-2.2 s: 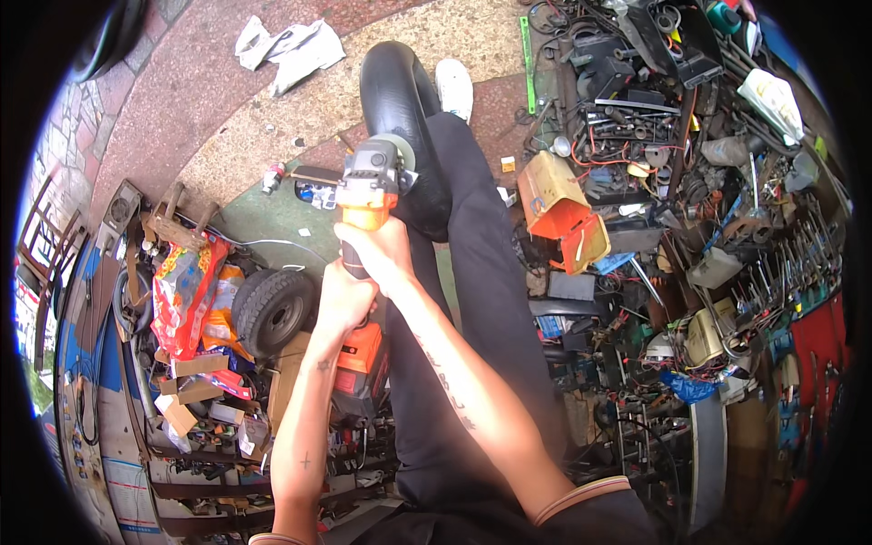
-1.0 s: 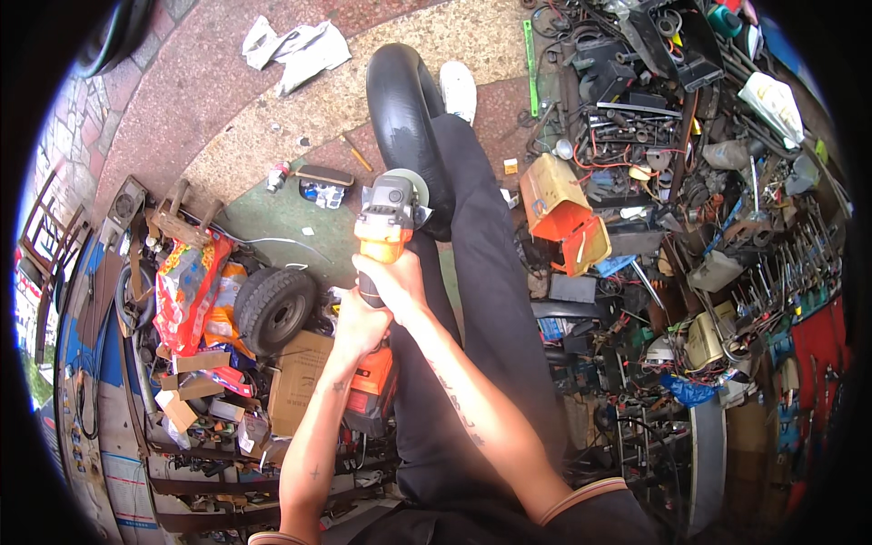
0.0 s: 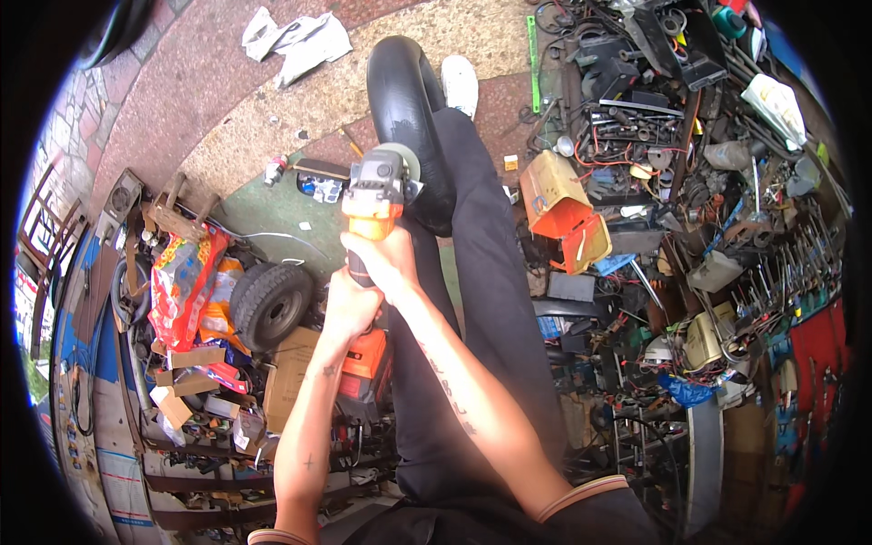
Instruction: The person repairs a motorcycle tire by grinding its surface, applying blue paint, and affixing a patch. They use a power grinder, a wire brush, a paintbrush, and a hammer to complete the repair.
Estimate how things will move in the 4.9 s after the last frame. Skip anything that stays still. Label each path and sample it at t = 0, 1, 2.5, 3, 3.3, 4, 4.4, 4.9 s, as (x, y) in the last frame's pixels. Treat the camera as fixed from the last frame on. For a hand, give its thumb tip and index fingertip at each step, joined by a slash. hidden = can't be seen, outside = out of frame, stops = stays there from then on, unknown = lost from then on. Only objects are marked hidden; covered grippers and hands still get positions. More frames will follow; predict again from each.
orange cordless angle grinder: (365, 259) (360, 242) (370, 265) (367, 250) (367, 268) (371, 259) (369, 240) (377, 260)
left hand: (379, 283)/(384, 281) (372, 266)/(378, 265) (385, 286)/(387, 283) (383, 271)/(384, 269) (383, 290)/(380, 286) (385, 278)/(371, 265) (384, 258)/(369, 248) (390, 280)/(377, 269)
right hand: (347, 239)/(353, 238) (341, 219)/(348, 221) (351, 242)/(357, 242) (348, 226)/(351, 229) (346, 245)/(352, 245) (354, 235)/(356, 232) (351, 214)/(353, 213) (363, 232)/(363, 235)

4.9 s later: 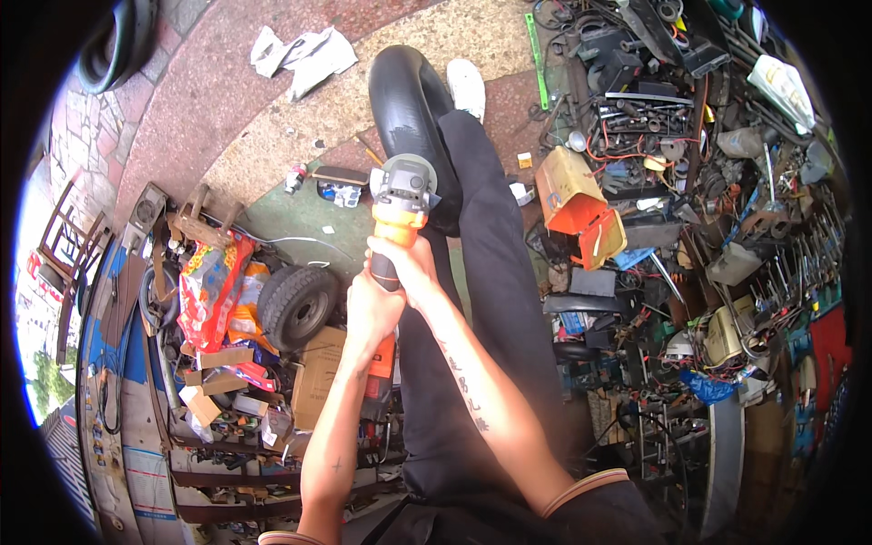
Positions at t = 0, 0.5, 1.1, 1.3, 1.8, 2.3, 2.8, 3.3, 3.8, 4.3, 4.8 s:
orange cordless angle grinder: (388, 264) (378, 243) (379, 237) (389, 270) (399, 293) (576, 297) (584, 47) outside outside outside outside
inflated black inner tube: (411, 135) (411, 135) (411, 135) (411, 135) (411, 135) (411, 135) (421, 135) (417, 124) stops
left hand: (401, 282)/(389, 272) (396, 262)/(389, 258) (396, 259)/(391, 253) (405, 289)/(399, 281) (425, 290)/(407, 265) (602, 270)/(607, 207) (464, 206)/(404, 205) (462, 197)/(397, 189) (466, 196)/(403, 188) stops
right hand: (372, 239)/(374, 241) (361, 220)/(365, 219) (363, 212)/(365, 216) (369, 247)/(373, 246) (393, 273)/(397, 236) (663, 263)/(675, 227) (587, 30)/(622, 7) outside outside outside outside

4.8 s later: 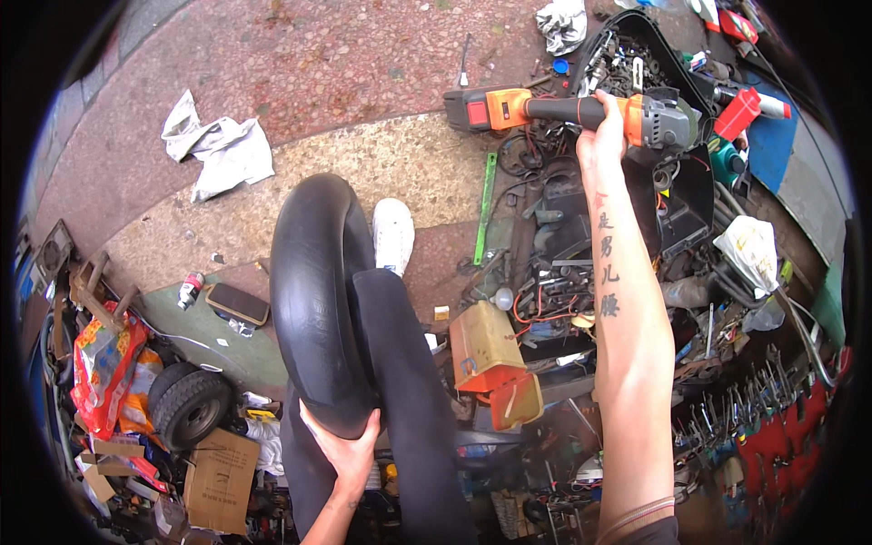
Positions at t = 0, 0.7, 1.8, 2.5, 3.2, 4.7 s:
orange cordless angle grinder: (570, 112) (573, 105) (567, 76) stops
inflated black inner tube: (324, 302) (325, 296) (336, 308) (339, 313) (346, 316) (414, 328)
left hand: (376, 413)/(302, 392) (380, 415)/(302, 392) (386, 403)/(319, 381) (393, 408)/(325, 386) (384, 409)/(320, 381) (315, 366)/(300, 356)
right hand: (598, 91)/(607, 96) (601, 81)/(611, 90) (391, 318)/(398, 306) (470, 188)/(477, 174) (387, 360)/(382, 345) (393, 419)/(419, 377)

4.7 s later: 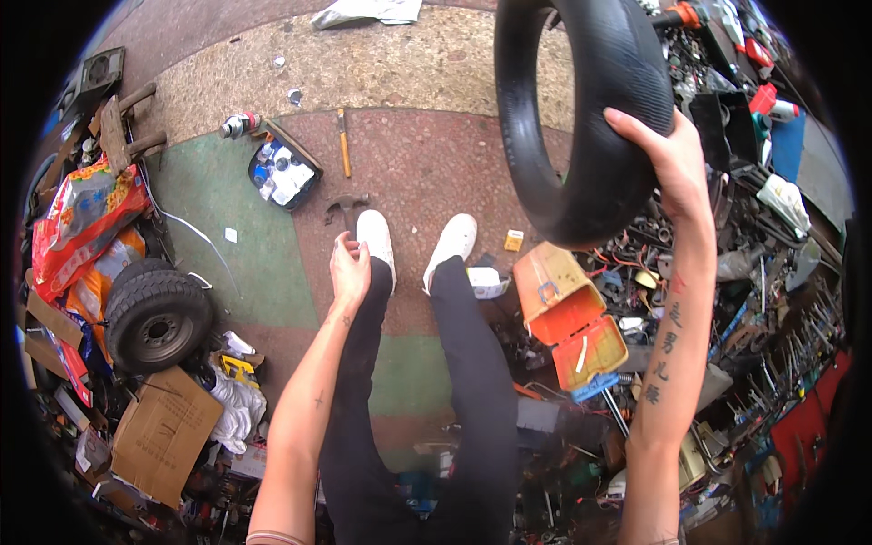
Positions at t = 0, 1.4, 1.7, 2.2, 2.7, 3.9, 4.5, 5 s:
inflated black inner tube: (583, 109) (494, 148) (470, 125) (448, 105) (443, 104) (441, 99) (425, 106) (431, 103)
wooden-handled wire rasp: (343, 143) (330, 141) (312, 119) (401, 113) (398, 112) (397, 101) (404, 119) (426, 128)
left hand: (367, 242)/(348, 230) (333, 155)/(337, 156) (319, 157)/(318, 139) (389, 158)/(381, 128) (382, 157)/(373, 126) (379, 147)/(373, 118) (391, 164)/(383, 134) (411, 172)/(395, 138)
right hand: (611, 115)/(621, 102) (548, 187)/(563, 127) (510, 172)/(539, 102) (486, 145)/(519, 86) (477, 141)/(506, 87) (465, 133)/(489, 86) (466, 139)/(484, 85) (481, 138)/(503, 83)

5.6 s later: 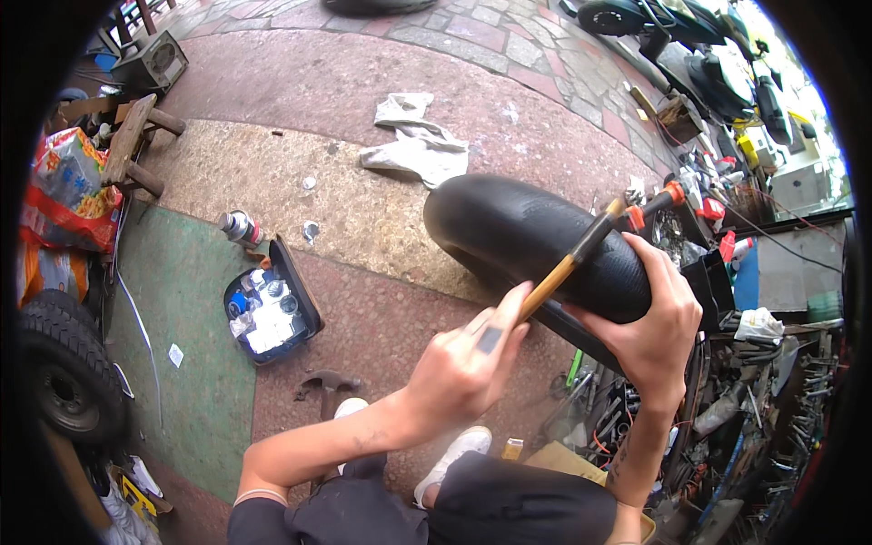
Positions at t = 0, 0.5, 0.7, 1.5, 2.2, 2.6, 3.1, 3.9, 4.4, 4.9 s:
inflated black inner tube: (540, 253) (539, 252) (539, 247) (544, 254) (543, 255) (553, 253) (560, 251) (553, 254) (585, 257) (593, 264)
wooden-handled wire rasp: (556, 277) (543, 282) (533, 268) (513, 271) (489, 278) (501, 267) (492, 271) (498, 264) (448, 333) (420, 231)
left hand: (515, 334)/(516, 277) (505, 333)/(513, 285) (503, 326)/(505, 274) (484, 323)/(486, 283) (478, 318)/(474, 278) (482, 311)/(479, 272) (477, 312)/(472, 272) (481, 316)/(477, 277) (421, 367)/(421, 334) (403, 279)/(414, 253)
right hand: (575, 304)/(625, 239) (572, 299)/(623, 235) (564, 297)/(619, 233) (566, 297)/(619, 234) (564, 292)/(616, 231) (571, 290)/(621, 232) (577, 289)/(626, 233) (578, 292)/(626, 235) (619, 300)/(659, 235) (668, 219)/(644, 198)

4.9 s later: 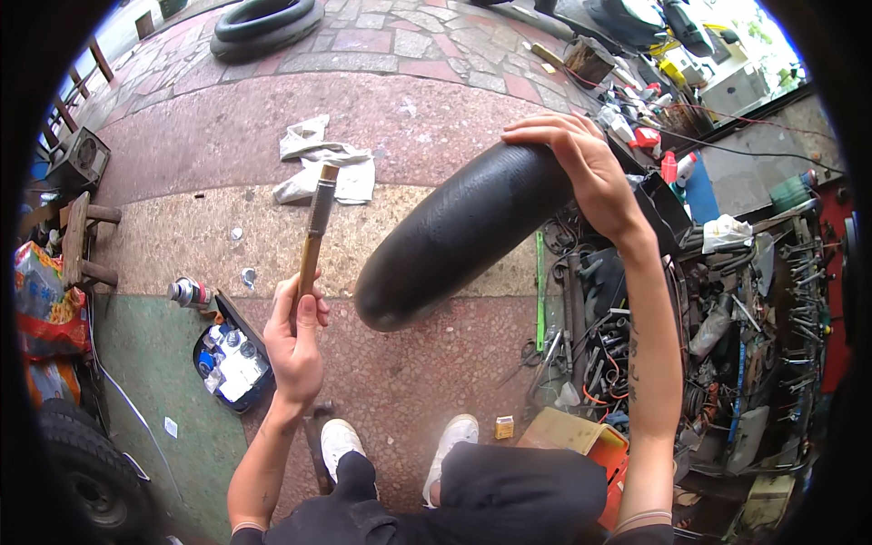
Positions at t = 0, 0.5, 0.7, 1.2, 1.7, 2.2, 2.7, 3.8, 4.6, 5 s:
inflated black inner tube: (473, 225) (449, 222) (453, 223) (456, 220) (455, 209) (460, 203) (453, 199) (450, 207) stops
wooden-handled wire rasp: (312, 248) (375, 236) (386, 258) (376, 249) (352, 231) (342, 253) (325, 254) (326, 276) (323, 294) (336, 245)
left hand: (308, 295)/(314, 269) (350, 282)/(345, 244) (359, 297)/(358, 260) (349, 300)/(344, 259) (329, 295)/(322, 253) (325, 308)/(318, 266) (312, 311)/(306, 269) (316, 308)/(310, 268) (316, 320)/(307, 281) (321, 306)/(317, 264)
right hand: (534, 152)/(512, 141) (477, 127)/(463, 134) (481, 124)/(468, 134) (460, 124)/(451, 134) (424, 132)/(425, 135) (415, 137)/(416, 142) (408, 122)/(411, 128) (409, 109)/(417, 132) (420, 117)/(441, 147) (420, 116)/(437, 143)

